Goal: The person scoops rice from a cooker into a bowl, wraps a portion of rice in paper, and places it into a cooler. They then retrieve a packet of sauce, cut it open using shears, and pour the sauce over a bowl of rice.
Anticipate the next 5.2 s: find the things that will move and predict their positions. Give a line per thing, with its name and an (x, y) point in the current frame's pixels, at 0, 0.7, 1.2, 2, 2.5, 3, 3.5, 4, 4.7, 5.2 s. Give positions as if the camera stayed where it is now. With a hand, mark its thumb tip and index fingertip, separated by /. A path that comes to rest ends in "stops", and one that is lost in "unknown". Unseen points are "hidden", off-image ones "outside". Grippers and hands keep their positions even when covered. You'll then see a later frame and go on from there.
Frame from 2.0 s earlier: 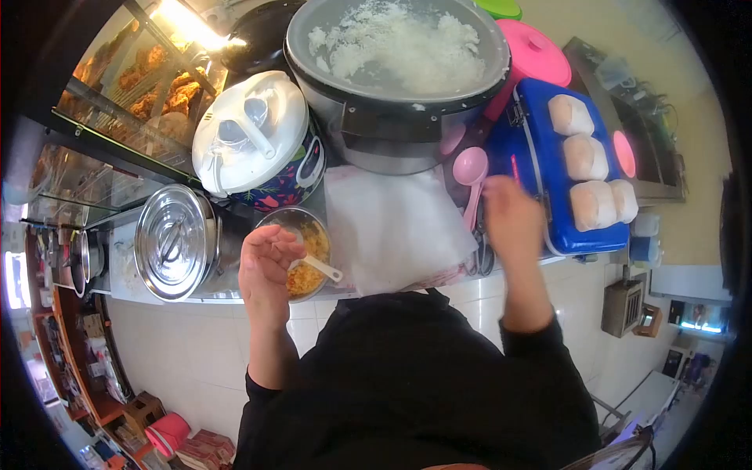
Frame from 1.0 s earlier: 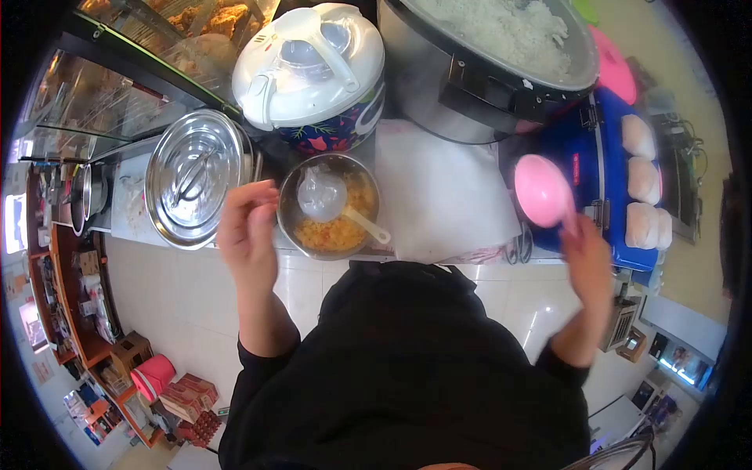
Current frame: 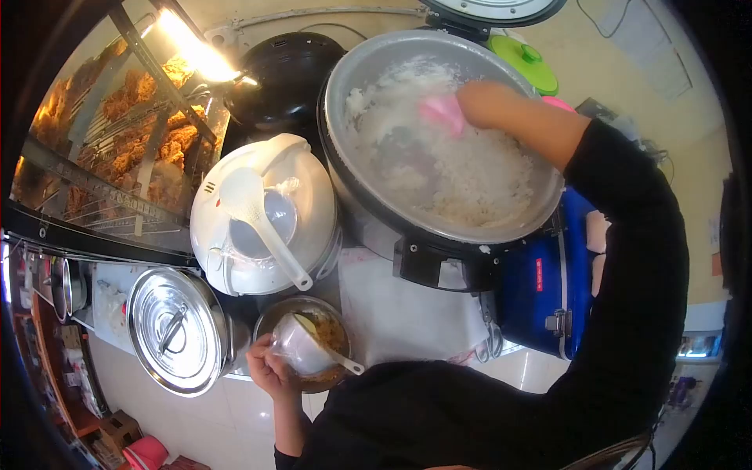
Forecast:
pink plastic rice scoop: (443, 113) (428, 124) (434, 155) (414, 179) (497, 131) (536, 148) (334, 377) (328, 367) hidden hidden
small plastic-covered white bowl: (298, 345) (291, 371) (271, 379) (269, 420) (262, 407) (247, 402) (244, 403) (256, 388) (257, 356) (266, 355)
cream rice paddle: (336, 356) (336, 356) (336, 356) (336, 356) (336, 356) (336, 356) (336, 356) (336, 356) (300, 341) (298, 356)
left hand: (272, 350)/(273, 351) (244, 373)/(253, 368) (227, 379)/(239, 373) (231, 442)/(240, 436) (221, 435)/(230, 427) (206, 428)/(214, 422) (201, 423)/(209, 418) (219, 413)/(224, 396) (236, 389)/(230, 371) (242, 391)/(239, 369)
right hand: (470, 121)/(470, 121) (456, 119)/(456, 115) (466, 153)/(460, 155) (436, 178)/(433, 175) (526, 148)/(530, 156) (553, 170)/(553, 183) (388, 376)/(385, 344) (371, 365)/(365, 344) (335, 349)/(342, 339) (321, 350)/(326, 344)

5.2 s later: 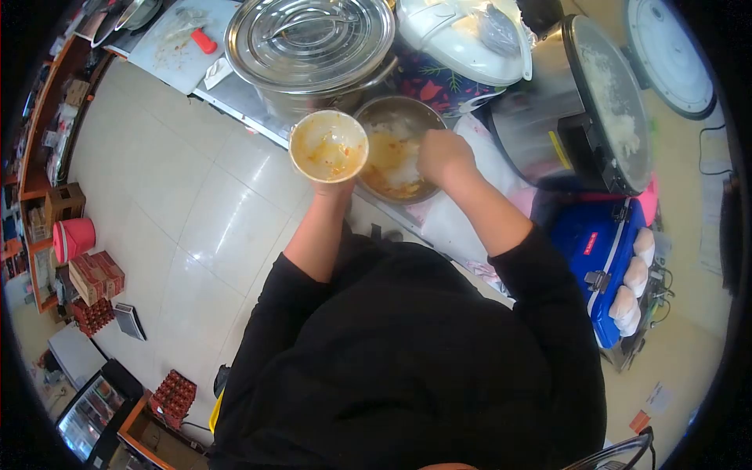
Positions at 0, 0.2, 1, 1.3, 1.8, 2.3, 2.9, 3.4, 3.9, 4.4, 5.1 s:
small plastic-covered white bowl: (329, 147) (327, 148) (331, 145) (335, 146) (342, 139) (340, 136) (345, 142) (347, 135) (353, 138) (362, 135) (364, 135)
cream rice paddle: (392, 153) (393, 143) (404, 151) (395, 154) (414, 134) (403, 162) (400, 149) (411, 161) (436, 195) (450, 161) (415, 170)
left hand: (304, 147)/(319, 125) (300, 147)/(315, 125) (312, 145)/(322, 127) (319, 148)/(328, 129) (318, 141)/(332, 123) (319, 135)/(339, 117) (322, 141)/(339, 122) (323, 135)/(338, 117) (331, 136)/(345, 119) (341, 133)/(354, 118) (345, 135)/(362, 121)
right hand: (432, 157)/(434, 157) (449, 150)/(445, 149) (458, 170)/(458, 173) (426, 170)/(427, 167) (450, 145)/(453, 141) (463, 188)/(462, 184) (432, 161)/(435, 164) (467, 181)/(464, 180) (495, 205)/(492, 207) (491, 181)/(490, 182) (431, 212)/(431, 212)

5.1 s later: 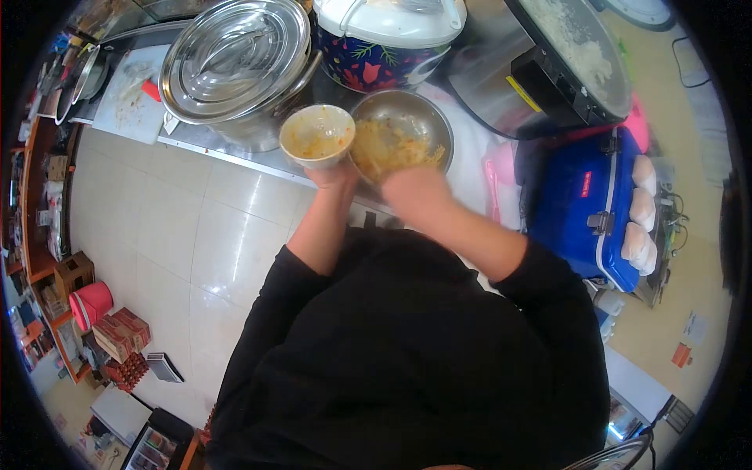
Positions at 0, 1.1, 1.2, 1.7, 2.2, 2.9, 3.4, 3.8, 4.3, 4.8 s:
small plastic-covered white bowl: (317, 135) (320, 133) (325, 129) (322, 133) (323, 133) (329, 128) (345, 124) (354, 130) (336, 131) (350, 118)
cream rice paddle: (376, 155) (427, 98) (409, 109) (417, 137) (428, 102) (425, 130) (413, 164) (413, 160) (422, 131) (403, 164)
left hand: (298, 141)/(312, 122) (304, 135)/(315, 119) (304, 130)/(319, 114) (306, 133)/(318, 116) (306, 134)/(317, 116) (311, 129)/(321, 112) (325, 128)/(328, 106) (327, 129)/(334, 105) (283, 123)/(323, 108) (305, 118)/(336, 94)
right hand: (399, 194)/(400, 193) (465, 115)/(462, 112) (453, 116)/(450, 112) (474, 148)/(470, 142) (473, 126)/(469, 122) (465, 169)/(464, 159) (440, 205)/(436, 193) (438, 178)/(432, 179) (466, 170)/(459, 159) (449, 179)/(442, 173)

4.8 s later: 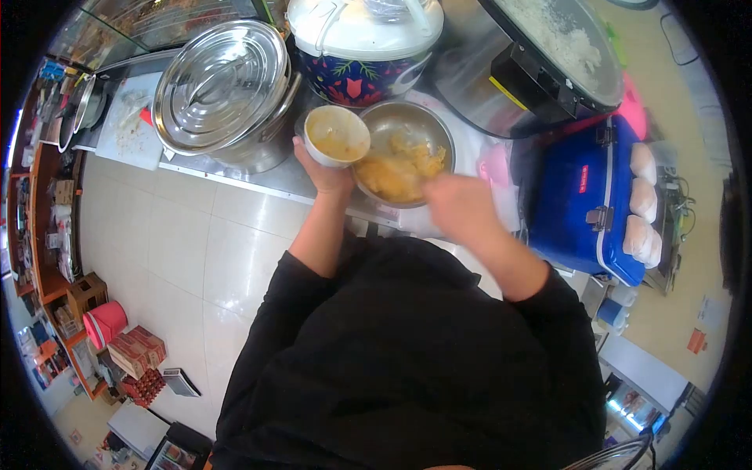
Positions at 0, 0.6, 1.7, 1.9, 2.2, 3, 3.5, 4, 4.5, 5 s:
small plastic-covered white bowl: (336, 135) (351, 139) (389, 143) (385, 150) (375, 154) (342, 128) (366, 131) (362, 124) (389, 143) (385, 150)
cream rice paddle: (390, 177) (404, 184) (419, 141) (405, 147) (401, 161) (397, 176) (416, 184) (401, 177) (405, 144) (431, 135)
portion of orange seasoned rice: hidden hidden (402, 138) (389, 149) (367, 156) (342, 128) (365, 131) (361, 122) (390, 138) (384, 150)
left hand: (293, 140)/(321, 113) (308, 144)/(332, 117) (350, 118)/(381, 119) (346, 121)/(389, 125) (342, 128)/(383, 127) (311, 120)/(325, 105) (324, 132)/(345, 103) (322, 118)/(346, 97) (356, 117)/(387, 119) (351, 122)/(389, 120)
right hand: (436, 188)/(430, 183) (432, 220)/(432, 210) (465, 181)/(462, 167) (458, 195)/(455, 184) (465, 179)/(459, 181) (457, 174)/(443, 170) (451, 223)/(450, 220) (441, 206)/(435, 200) (446, 205)/(444, 191) (474, 188)/(471, 175)

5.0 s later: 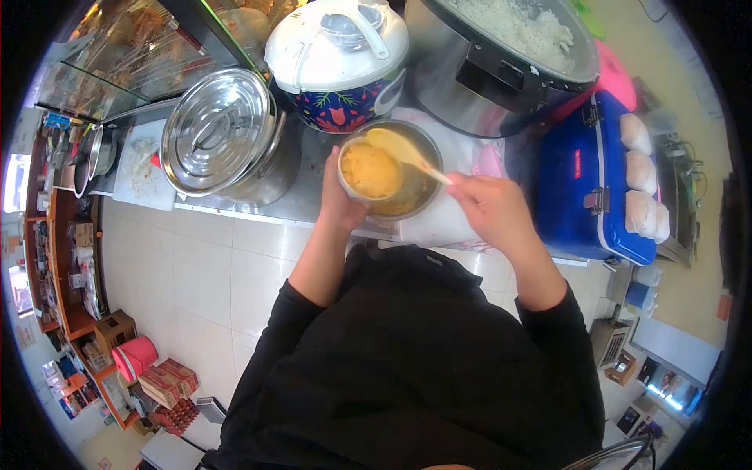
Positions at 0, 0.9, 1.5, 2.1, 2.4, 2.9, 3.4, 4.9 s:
pink plastic rice scoop: (490, 163) (490, 163) (494, 175) (533, 152) stops
small plastic-covered white bowl: (370, 170) (326, 183) (349, 177) (414, 178) (431, 182) (452, 192) (371, 163) (346, 165)
cream rice paddle: (403, 150) (315, 202) stops
white wrapping paper sheet: (447, 200) (447, 200) (447, 200) (447, 200) (447, 200) (447, 200) (455, 189) (455, 186)
portion of orange seasoned rice: (370, 170) (327, 184) (363, 177) (439, 180) (457, 183) (468, 188) (479, 192) (479, 192)
left hand: (335, 149)/(371, 142) (282, 172)/(321, 155) (315, 161)/(360, 148) (410, 153)/(439, 157) (446, 161)/(445, 160) (478, 210)/(487, 174) (407, 178)/(390, 136) (435, 201)/(437, 190)
right hand: (453, 193)/(449, 181) (452, 162)/(452, 168) (495, 203)/(502, 199) (485, 228)/(483, 206) (477, 251)/(478, 224) (486, 248)/(476, 240) (486, 232)/(481, 228) (506, 204)/(508, 213)

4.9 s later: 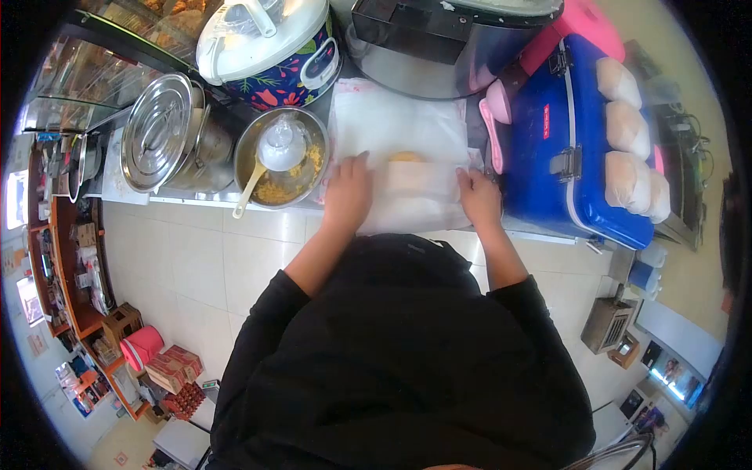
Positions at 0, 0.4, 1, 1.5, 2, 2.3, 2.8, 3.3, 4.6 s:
white wrapping paper sheet: (403, 155) (405, 151) (409, 150) (404, 175) (403, 181) (404, 173) (406, 176) (400, 167) (652, 125)
portion of orange seasoned rice: (405, 163) (405, 163) (405, 163) (412, 175) (408, 181) (408, 173) (410, 175) (408, 164) (703, 171)
left hand: (370, 173)/(372, 161) (403, 198)/(416, 182) (410, 158)/(405, 123) (369, 184)/(378, 176) (368, 196)/(378, 189) (374, 176)/(377, 166) (382, 179)/(384, 174) (387, 133)/(409, 145) (697, 175)/(679, 127)
right hand: (461, 172)/(466, 182) (445, 133)/(446, 120) (437, 153)/(434, 148) (452, 201)/(438, 192) (444, 206)/(434, 196) (435, 175)/(440, 163) (435, 186)/(433, 180) (420, 173)/(419, 156) (573, 298)/(621, 272)

